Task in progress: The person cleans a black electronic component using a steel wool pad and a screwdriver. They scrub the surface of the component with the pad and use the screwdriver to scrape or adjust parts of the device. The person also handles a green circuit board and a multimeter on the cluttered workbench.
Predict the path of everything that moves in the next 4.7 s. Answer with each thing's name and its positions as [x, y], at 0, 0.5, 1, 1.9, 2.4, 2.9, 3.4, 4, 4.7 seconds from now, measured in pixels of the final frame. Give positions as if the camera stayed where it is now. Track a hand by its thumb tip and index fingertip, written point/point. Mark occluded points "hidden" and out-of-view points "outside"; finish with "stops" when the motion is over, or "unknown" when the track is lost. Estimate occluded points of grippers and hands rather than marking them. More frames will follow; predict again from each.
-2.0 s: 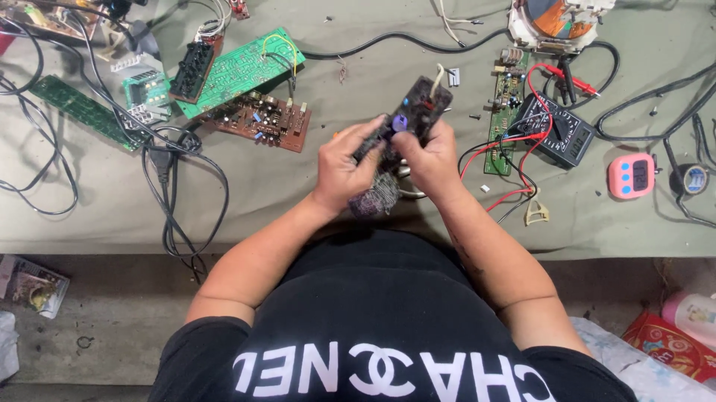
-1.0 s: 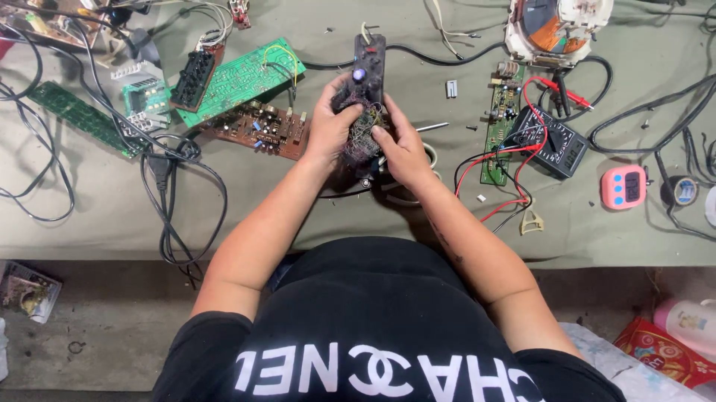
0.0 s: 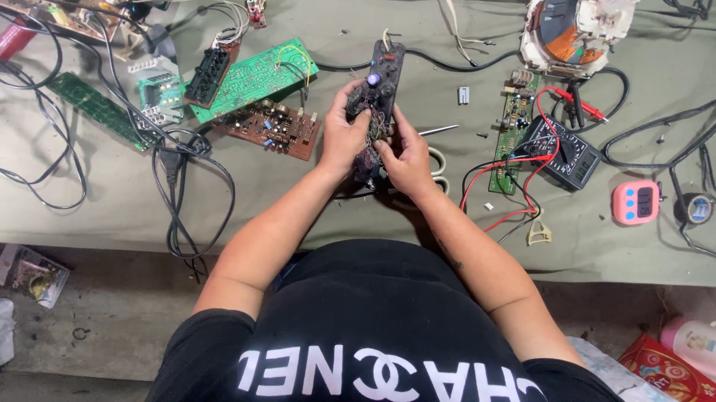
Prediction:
long black electronic component with purple knob: [379, 107] [374, 107] [380, 105] [375, 109] [377, 111] [375, 110] [376, 109] [384, 126] [390, 131]
dark steel wool pad: [367, 143] [365, 136] [368, 136] [368, 140] [369, 144] [367, 144] [363, 143] [345, 147] [359, 158]
left hand: [371, 111]/[362, 79] [368, 114]/[362, 79] [374, 96]/[367, 82] [367, 112]/[359, 82] [363, 115]/[358, 83] [363, 115]/[358, 83] [362, 110]/[359, 87] [335, 116]/[336, 100] [370, 141]/[364, 112]
right hand: [375, 143]/[393, 105] [374, 145]/[393, 107] [377, 142]/[395, 106] [374, 146]/[391, 107] [374, 146]/[391, 107] [373, 149]/[389, 108] [376, 148]/[392, 110] [395, 128]/[393, 122] [400, 134]/[396, 126]

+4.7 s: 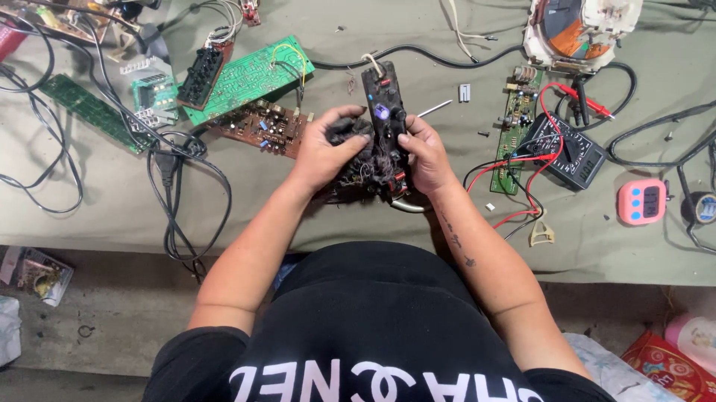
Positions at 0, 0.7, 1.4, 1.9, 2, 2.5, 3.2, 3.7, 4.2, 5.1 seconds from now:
long black electronic component with purple knob: [388, 131] [394, 139] [372, 138] [370, 136] [370, 136] [371, 137] [368, 133] [366, 139] stops
dark steel wool pad: [356, 159] [346, 143] [344, 139] [338, 138] [337, 138] [338, 136] [331, 141] stops
left hand: [367, 142]/[361, 112] [325, 96]/[337, 86] [358, 106]/[352, 55] [355, 90]/[357, 66] [350, 100]/[356, 65] [354, 96]/[356, 65] [352, 96]/[359, 56] [340, 83]/[355, 57] [339, 82]/[351, 54] [337, 86]/[341, 53]
right hand: [398, 134]/[394, 126] [403, 127]/[395, 123] [382, 137]/[380, 123] [383, 135]/[379, 124] [382, 134]/[380, 122] [383, 133]/[378, 122] [378, 133]/[376, 123] stops

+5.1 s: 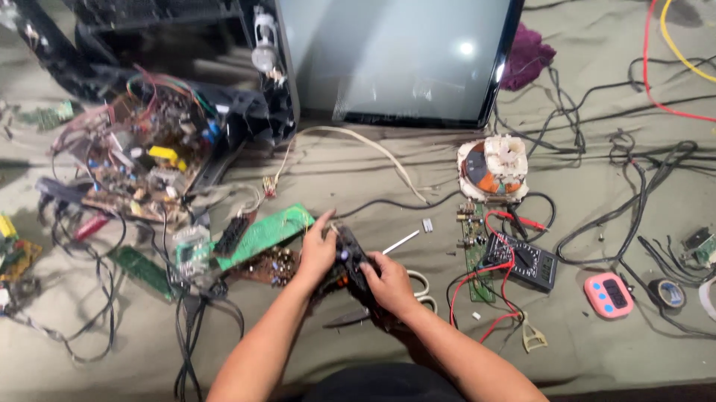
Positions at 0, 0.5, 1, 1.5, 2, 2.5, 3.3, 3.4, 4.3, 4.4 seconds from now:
long black electronic component with purple knob: [356, 268] [356, 269] [360, 263] [369, 266] [357, 271] [344, 277] [354, 246] [355, 248] [366, 255] [365, 254]
dark steel wool pad: [332, 275] [331, 272] [340, 270] [345, 280] [341, 286] [359, 303] [396, 216] [386, 212] [381, 222] [379, 219]
left hand: [332, 230]/[334, 209] [341, 221]/[337, 202] [340, 228]/[341, 208] [331, 263]/[340, 252] [339, 271]/[342, 260] [341, 268]/[347, 256] [347, 230]/[360, 230] [352, 232]/[364, 234] [377, 250]/[370, 248] [377, 249]/[371, 246]
right hand: [364, 263]/[362, 256] [365, 265]/[363, 256] [370, 263]/[368, 257] [376, 260]/[372, 254] [361, 276]/[362, 261] [364, 271]/[358, 262] [420, 195]/[422, 194] [402, 199]/[403, 194] [373, 208]/[370, 207] [374, 205]/[372, 210]

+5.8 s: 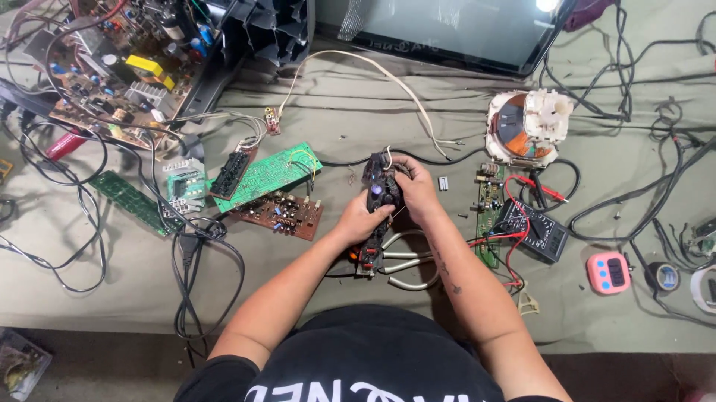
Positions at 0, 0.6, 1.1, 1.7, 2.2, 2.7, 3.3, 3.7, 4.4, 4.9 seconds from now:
long black electronic component with purple knob: [376, 212] [376, 217] [376, 221] [375, 213] [373, 210] [376, 211] [372, 211] [371, 211] [359, 206] [357, 200]
dark steel wool pad: [390, 182] [383, 181] [400, 189] [397, 198] [386, 184] [400, 196] [396, 195] [403, 187] [393, 190] [388, 189]
left hand: [393, 204]/[385, 201] [392, 208]/[386, 204] [395, 218]/[391, 213] [389, 210]/[383, 204] [386, 203]/[383, 196] [389, 206]/[384, 199] [385, 203]/[381, 197] [388, 208]/[382, 200] [343, 178]/[377, 181] [346, 176]/[369, 180]
right hand: [391, 171]/[388, 158] [399, 171]/[396, 167] [401, 166]/[398, 166] [397, 191]/[394, 177] [377, 173]/[383, 179] [395, 194]/[386, 180] [392, 192]/[386, 182] [405, 172]/[400, 169] [401, 176]/[408, 181] [395, 184]/[397, 180]

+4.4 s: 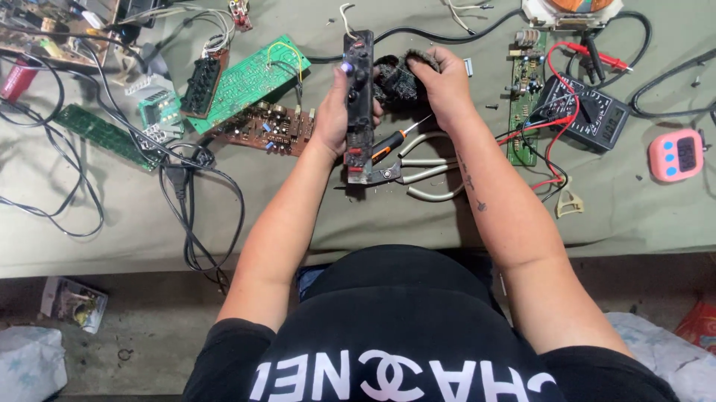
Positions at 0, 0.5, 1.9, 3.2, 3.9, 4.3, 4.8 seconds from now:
long black electronic component with purple knob: [359, 106] [358, 101] [368, 107] [354, 103] [343, 88] [373, 98] [323, 79]
dark steel wool pad: [401, 82] [395, 82] [391, 85] [393, 63] [360, 62] [373, 64] [412, 63]
left hand: [334, 69]/[379, 71] [339, 69]/[369, 74] [375, 89]/[354, 58] [336, 75]/[350, 61] [344, 121]/[324, 72] [380, 129]/[364, 84] [297, 58]/[312, 27]
right hand: [410, 61]/[419, 67] [402, 74]/[404, 68] [375, 81]/[365, 68] [409, 48]/[415, 47] [352, 100]/[350, 83] [395, 97]/[392, 81] [448, 65]/[452, 47]

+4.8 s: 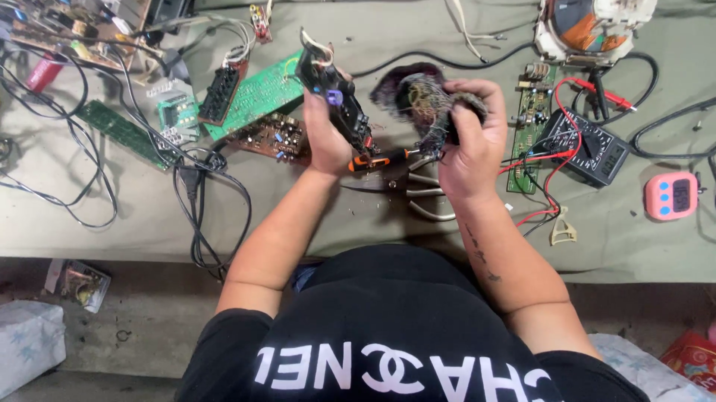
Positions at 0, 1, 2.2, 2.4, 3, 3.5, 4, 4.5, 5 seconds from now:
long black electronic component with purple knob: [338, 106] [353, 126] [383, 121] [380, 115] [382, 113] [383, 114] [376, 117] [378, 117] [373, 111]
dark steel wool pad: [423, 103] [382, 119] [410, 118] [408, 123] [410, 132] [410, 118] [406, 121] stops
left hand: [316, 87]/[332, 58] [354, 108]/[366, 96] [393, 113]/[392, 102] [387, 105]/[388, 94] [391, 108]/[394, 94] [392, 113]/[392, 96] [383, 118]/[385, 100] [383, 117]/[385, 97] [392, 128]/[388, 89]
right hand: [456, 108]/[461, 92] [376, 131]/[376, 114] [393, 120]/[400, 101] [397, 131]/[396, 112] [391, 131]/[399, 128] [390, 126]/[399, 117] [394, 137]/[396, 126] [391, 128]/[394, 116] [379, 121]/[391, 116]

